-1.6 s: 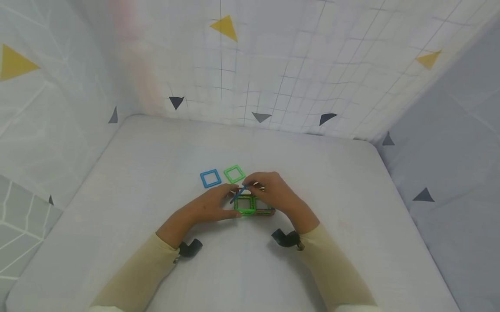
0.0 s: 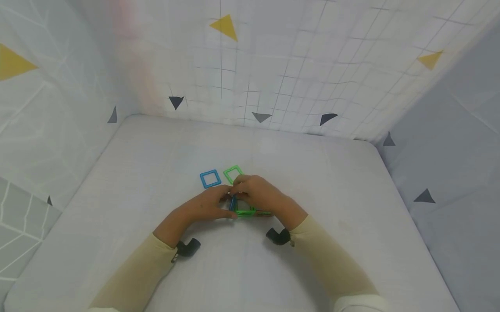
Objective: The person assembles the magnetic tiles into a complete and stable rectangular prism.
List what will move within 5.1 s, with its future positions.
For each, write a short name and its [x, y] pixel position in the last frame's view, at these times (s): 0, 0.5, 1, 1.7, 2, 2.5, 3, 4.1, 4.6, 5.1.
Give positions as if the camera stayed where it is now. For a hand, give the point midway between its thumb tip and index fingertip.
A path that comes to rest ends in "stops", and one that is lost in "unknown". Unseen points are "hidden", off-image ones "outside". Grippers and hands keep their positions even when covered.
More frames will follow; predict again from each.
blue square magnetic tile: [210, 179] [210, 179] [210, 179] [210, 179] [210, 179] [210, 179] [210, 179] [212, 179] [213, 180] [221, 182]
right hand: [238, 197] [238, 194] [245, 192] [285, 192] [283, 200] [278, 203] stops

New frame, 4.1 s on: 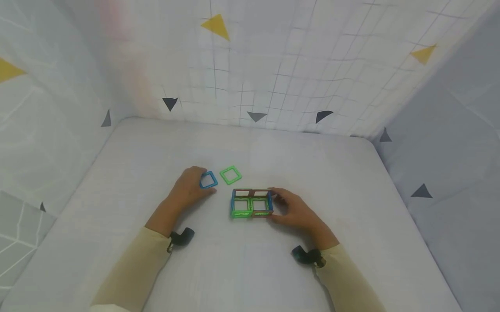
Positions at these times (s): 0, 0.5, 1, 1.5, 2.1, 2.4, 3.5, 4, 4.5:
blue square magnetic tile: [207, 180] [209, 181] [217, 183] [232, 191] [243, 200] stops
left hand: [214, 180] [216, 180] [224, 183] [242, 190] [254, 199] [255, 198] [234, 176] stops

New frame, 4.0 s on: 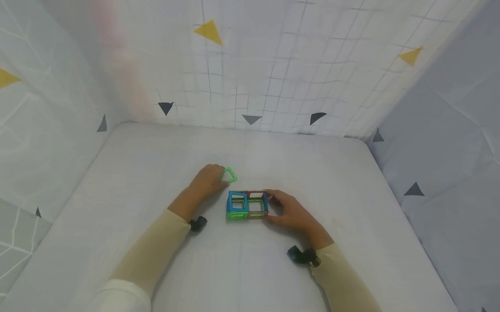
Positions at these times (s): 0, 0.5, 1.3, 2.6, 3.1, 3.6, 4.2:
green square magnetic tile: [227, 176] [228, 178] [252, 190] [258, 201] stops
left hand: [230, 180] [232, 178] [256, 190] [264, 200] stops

